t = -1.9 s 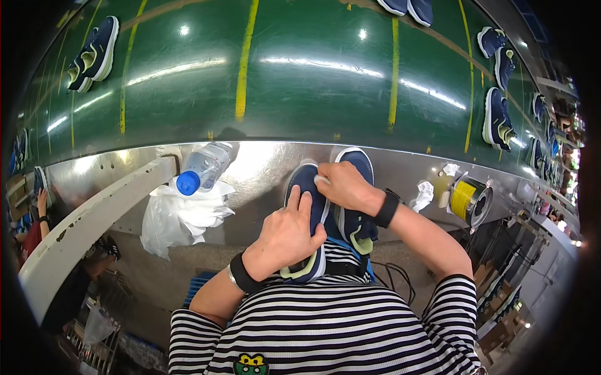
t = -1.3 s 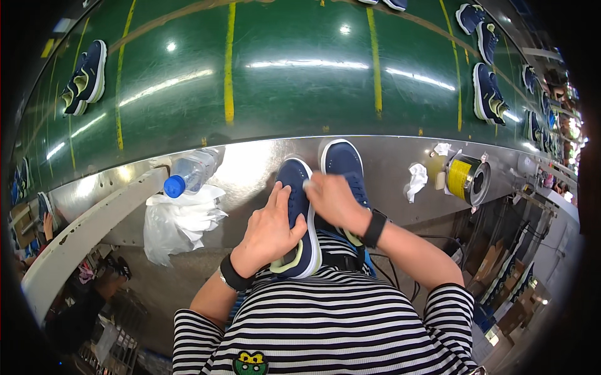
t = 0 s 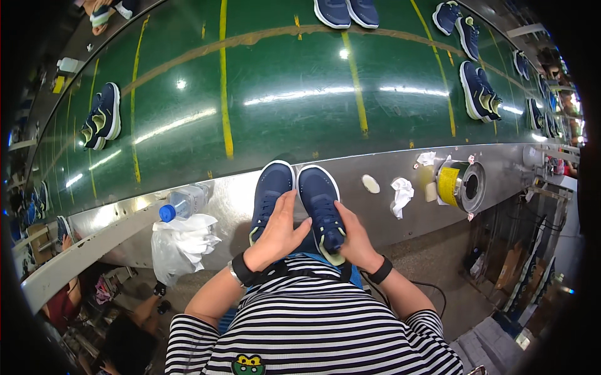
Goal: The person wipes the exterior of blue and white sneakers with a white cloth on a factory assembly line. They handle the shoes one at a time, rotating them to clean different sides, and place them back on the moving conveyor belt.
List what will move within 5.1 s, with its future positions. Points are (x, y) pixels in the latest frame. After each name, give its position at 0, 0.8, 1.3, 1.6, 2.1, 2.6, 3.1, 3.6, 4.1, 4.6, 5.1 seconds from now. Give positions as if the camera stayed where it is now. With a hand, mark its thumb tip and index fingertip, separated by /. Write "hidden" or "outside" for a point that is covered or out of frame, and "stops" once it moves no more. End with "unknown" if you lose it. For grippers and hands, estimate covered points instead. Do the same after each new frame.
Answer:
navy and white sneaker: (270, 202) (270, 202) (277, 203) (291, 202) (305, 192) (283, 191) (271, 193) (266, 206) (258, 206) (247, 205) (262, 216)
navy and white sneaker: (322, 212) (352, 224) (330, 215) (344, 211) (345, 200) (339, 195) (297, 195) (312, 200) (313, 198) (306, 208) (306, 208)
white cloth: (401, 197) (401, 197) (401, 197) (401, 197) (401, 197) (401, 197) (401, 197) (401, 197) (401, 197) (402, 182) (436, 238)
left hand: (309, 221)/(295, 191) (304, 180)/(312, 172) (272, 232)/(268, 208) (282, 230)/(287, 220) (299, 225)/(299, 201) (286, 227)/(256, 192) (277, 225)/(250, 195) (242, 206)/(252, 200) (240, 210)/(240, 198) (231, 211)/(234, 201) (261, 218)/(249, 191)
right hand: (330, 237)/(338, 204) (351, 241)/(355, 215) (340, 227)/(343, 202) (352, 227)/(348, 213) (366, 204)/(353, 197) (368, 214)/(362, 199) (316, 223)/(329, 182) (334, 202)/(327, 184) (323, 201)/(326, 180) (396, 178)/(404, 176) (426, 222)/(431, 212)

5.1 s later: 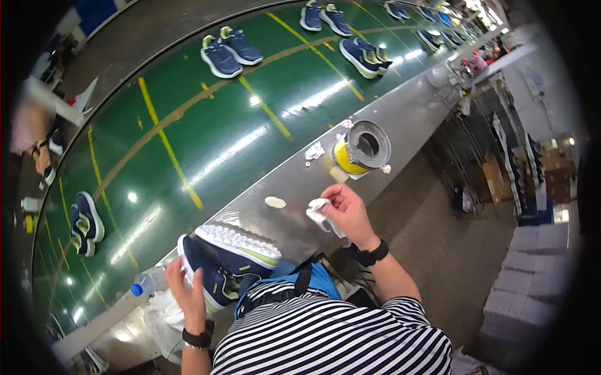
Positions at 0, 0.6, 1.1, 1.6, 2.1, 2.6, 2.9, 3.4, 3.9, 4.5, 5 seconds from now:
navy and white sneaker: (207, 272) (207, 272) (207, 272) (207, 272) (207, 272) (207, 272) (211, 270) (227, 290) stops
white cloth: (321, 215) (346, 209) (365, 190) (378, 172) (363, 149) (371, 146) (299, 185) (192, 258) stops
left hand: (198, 272)/(180, 257) (325, 199)/(322, 196) (355, 188)/(351, 182) (370, 192)/(363, 179) (280, 244)/(276, 234) (209, 292)/(198, 287) (211, 272)/(192, 268) (201, 282)/(205, 272) stops
right hand: (322, 207)/(322, 197) (354, 200)/(348, 199) (358, 184)/(357, 177) (374, 162)/(371, 155) (364, 149)/(362, 147) (370, 140)/(367, 135) (295, 174)/(291, 169) (192, 259)/(193, 255) stops

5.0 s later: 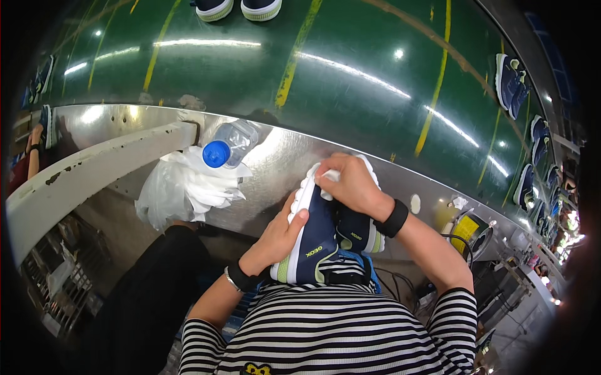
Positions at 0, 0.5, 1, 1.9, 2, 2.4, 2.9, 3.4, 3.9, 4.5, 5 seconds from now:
navy and white sneaker: (309, 230) (309, 230) (309, 229) (307, 229) (312, 229) (308, 228) (310, 226) (311, 229) (305, 226) (309, 217) (303, 204)
white cloth: (330, 177) (329, 180) (325, 186) (326, 182) (330, 160) (330, 169) (330, 162) (328, 167) (323, 206) (322, 235) (328, 241)
left hand: (306, 212)/(299, 191) (305, 211)/(299, 191) (304, 210)/(300, 191) (293, 203)/(304, 201) (294, 201)/(305, 195) (296, 199)/(310, 194) (294, 199)/(308, 197) (292, 199)/(303, 196) (288, 197)/(300, 198) (293, 193)/(306, 193) (288, 187)/(299, 182)
right hand: (324, 178)/(324, 176) (321, 180)/(322, 176) (317, 186)/(317, 183) (317, 184)/(319, 185) (321, 173)/(322, 174) (322, 178)/(324, 178) (322, 170)/(323, 171) (321, 172)/(321, 174) (315, 207)/(315, 207) (310, 240)/(309, 240) (323, 268)/(323, 267)

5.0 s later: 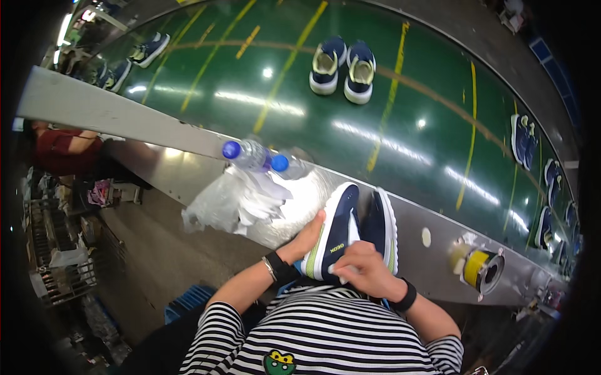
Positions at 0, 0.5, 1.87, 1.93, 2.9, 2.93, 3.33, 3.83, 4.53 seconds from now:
navy and white sneaker: (332, 232) (335, 219) (331, 213) (331, 213) (331, 213) (331, 213) (331, 213) (356, 201) (357, 194)
navy and white sneaker: (380, 230) (380, 230) (380, 233) (380, 232) (383, 233) (385, 233) (390, 236) (398, 214) (400, 212)
white cloth: (349, 246) (430, 251) (402, 212) (399, 203) (429, 246) (432, 243) stops
left hand: (322, 211)/(331, 214) (313, 199)/(332, 209) (381, 243)/(368, 208) (381, 243)/(368, 209) (385, 242)/(368, 209) (386, 242)/(370, 209) (306, 242)/(308, 208) (347, 203)/(352, 199) (337, 205)/(344, 202)
right hand: (343, 269)/(344, 268) (440, 241)/(441, 238) (405, 211)/(404, 210) (403, 199)/(402, 197) (440, 243)/(441, 239) (443, 242)/(446, 236) (386, 270)/(403, 246) (409, 228)/(403, 222) (403, 244)/(402, 227)

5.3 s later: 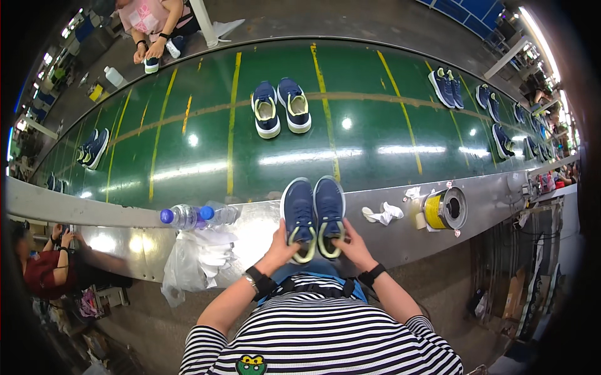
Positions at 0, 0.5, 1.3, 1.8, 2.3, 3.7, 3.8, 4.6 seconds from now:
navy and white sneaker: (299, 218) (312, 215) (370, 132) stops
navy and white sneaker: (330, 216) (342, 206) (392, 128) stops
navy and white sneaker: (265, 109) (265, 109) (284, 115) (259, 221) (258, 229) (245, 226) (242, 228) (241, 231)
navy and white sneaker: (294, 105) (294, 105) (313, 110) (290, 222) (296, 223) (297, 222) (297, 223) (289, 225)
left hand: (300, 245)/(286, 220) (309, 244)/(304, 226) (306, 146)/(297, 130) (287, 274)/(288, 257) (256, 252)/(258, 241) (245, 247)/(237, 222) (242, 250)/(230, 221) (239, 260)/(224, 228)
right hand: (334, 244)/(343, 220) (328, 257)/(326, 240) (497, 161)/(504, 161) (375, 219)/(383, 194) (311, 243)/(311, 227) (323, 235)/(321, 213) (322, 240)/(324, 214) (323, 253)/(321, 226)

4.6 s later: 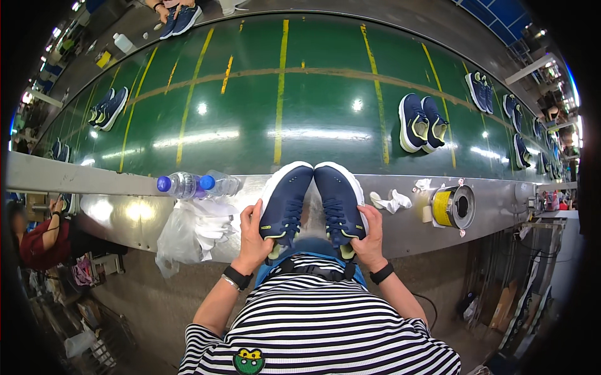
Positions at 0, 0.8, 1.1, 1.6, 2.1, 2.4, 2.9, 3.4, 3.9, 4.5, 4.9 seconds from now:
navy and white sneaker: (285, 206) (271, 212) (285, 199) (280, 209) (267, 200) (269, 185) (267, 177) (275, 182) (268, 187) (263, 192) (264, 193)
navy and white sneaker: (340, 206) (329, 206) (318, 195) (318, 202) (326, 196) (319, 182) (308, 177) (307, 184) (306, 187) (293, 192) (293, 190)
left hand: (270, 234)/(260, 201) (259, 231)/(262, 218) (285, 231)/(265, 197) (267, 204)/(267, 198) (247, 184)/(261, 193) (246, 172)/(266, 175) (252, 171)/(272, 170) (273, 209)/(265, 189) (258, 207)/(260, 197) (254, 217)/(253, 197) (252, 215)/(254, 200)
right hand: (357, 235)/(361, 209) (342, 229)/(346, 200) (324, 231)/(331, 203) (331, 207)/(333, 192) (347, 191)/(334, 190) (343, 174)/(326, 172) (328, 171)/(307, 166) (306, 207)/(313, 194) (310, 217)/(314, 199) (290, 220)/(315, 199) (292, 211)/(319, 189)

